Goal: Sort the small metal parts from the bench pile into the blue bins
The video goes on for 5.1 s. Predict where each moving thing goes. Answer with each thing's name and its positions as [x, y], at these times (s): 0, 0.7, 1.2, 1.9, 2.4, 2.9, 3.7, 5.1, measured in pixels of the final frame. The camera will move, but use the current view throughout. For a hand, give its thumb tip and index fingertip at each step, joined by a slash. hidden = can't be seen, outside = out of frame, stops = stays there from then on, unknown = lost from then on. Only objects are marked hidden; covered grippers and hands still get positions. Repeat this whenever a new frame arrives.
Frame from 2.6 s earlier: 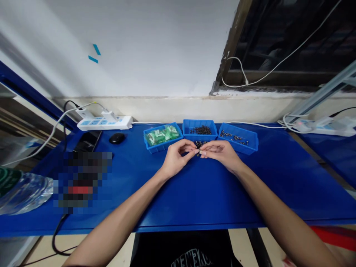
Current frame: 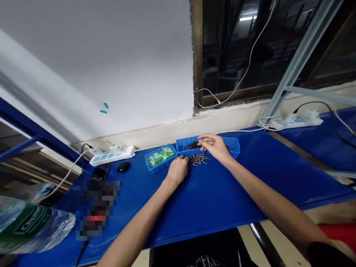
left hand: [184, 164]/[188, 165] [195, 158]/[188, 156] [186, 165]/[194, 158] [192, 159]/[195, 156] [196, 158]/[193, 154] [191, 164]/[196, 163] [192, 161]/[193, 153] [189, 165]/[192, 164]
right hand: [197, 141]/[197, 140] [195, 164]/[195, 160] [208, 140]/[208, 139] [195, 158]/[194, 156] [194, 161]/[194, 157] [202, 146]/[204, 145] [196, 154]/[197, 153] [214, 137]/[212, 138]

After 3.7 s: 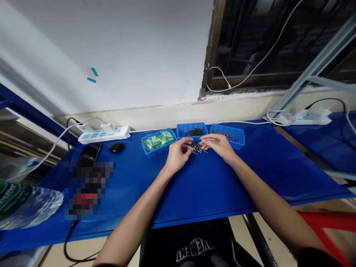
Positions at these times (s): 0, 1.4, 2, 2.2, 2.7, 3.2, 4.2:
left hand: [193, 149]/[194, 141] [188, 152]/[191, 151] [187, 152]/[192, 149] [193, 148]/[194, 141] [194, 148]/[191, 138] [188, 153]/[193, 153] [192, 145]/[191, 141]
right hand: [199, 141]/[199, 140] [221, 125]/[218, 126] [202, 135]/[201, 136] [196, 144]/[195, 143] [196, 150]/[195, 147] [220, 126]/[219, 124] [194, 148]/[194, 144]

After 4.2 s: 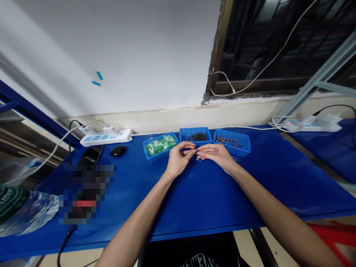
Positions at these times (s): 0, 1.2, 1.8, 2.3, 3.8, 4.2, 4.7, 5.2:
left hand: [195, 150]/[194, 147] [197, 161]/[201, 162] [194, 155]/[197, 153] [198, 152]/[196, 151] [195, 151]/[197, 147] [197, 152]/[199, 148] [195, 158]/[199, 155] [192, 158]/[198, 158]
right hand: [198, 154]/[197, 150] [221, 134]/[219, 132] [203, 145]/[203, 145] [196, 157]/[196, 154] [198, 152]/[199, 149] [199, 151]/[200, 150] [220, 132]/[222, 131] [214, 135]/[214, 135]

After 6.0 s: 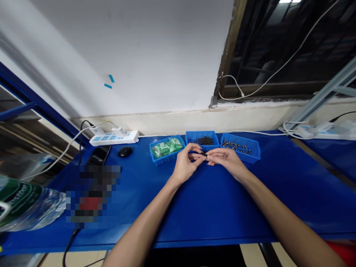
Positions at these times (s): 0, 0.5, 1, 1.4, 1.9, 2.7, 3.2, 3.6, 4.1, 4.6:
left hand: [207, 158]/[200, 150] [207, 165]/[210, 163] [209, 168]/[213, 166] [204, 163]/[207, 164] [209, 157]/[203, 154] [201, 162]/[206, 160] [196, 162]/[202, 160] [195, 161]/[201, 158] [208, 155]/[200, 151] [201, 163]/[204, 162]
right hand: [206, 158]/[205, 155] [228, 138]/[231, 136] [226, 139]/[225, 136] [221, 141]/[220, 140] [206, 159]/[204, 155] [209, 156]/[206, 151] [205, 159]/[201, 155] [208, 155]/[203, 153] [205, 158]/[205, 155] [225, 140]/[222, 139]

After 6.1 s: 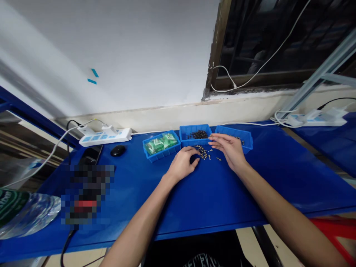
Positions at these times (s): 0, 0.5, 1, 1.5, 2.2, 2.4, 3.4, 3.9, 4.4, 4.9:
left hand: [197, 158]/[201, 156] [191, 160]/[197, 159] [201, 154]/[197, 148] [198, 151]/[200, 149] [200, 162]/[202, 161] [197, 158]/[200, 159] [202, 156]/[206, 154] [196, 158]/[201, 158] [197, 152]/[200, 151] [202, 149]/[197, 145]
right hand: [211, 137]/[210, 135] [218, 135]/[215, 128] [200, 153]/[199, 151] [204, 148]/[204, 145] [223, 133]/[221, 129] [218, 134]/[217, 133] [215, 133]/[213, 135] [221, 133]/[218, 130] [206, 141]/[204, 141] [200, 151]/[200, 148]

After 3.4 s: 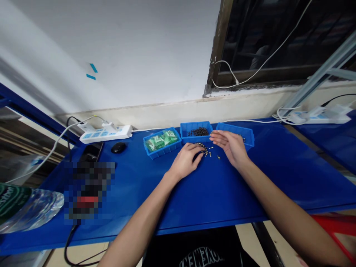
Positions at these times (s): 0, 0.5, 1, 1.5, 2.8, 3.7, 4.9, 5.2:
small metal pin: [219, 157] [219, 157] [219, 157] [219, 157] [219, 157] hidden [212, 154] [213, 152]
left hand: [203, 154]/[207, 151] [197, 155]/[202, 155] [198, 150]/[201, 149] [203, 146]/[197, 142] [199, 156]/[204, 156] [204, 146]/[198, 145] [202, 155]/[205, 151] [204, 159]/[205, 158]
right hand: [216, 130]/[214, 132] [222, 130]/[220, 127] [207, 138]/[205, 138] [201, 148]/[201, 145] [222, 131]/[221, 128] [200, 149]/[199, 147] [214, 155]/[212, 151] [214, 154]/[211, 149]

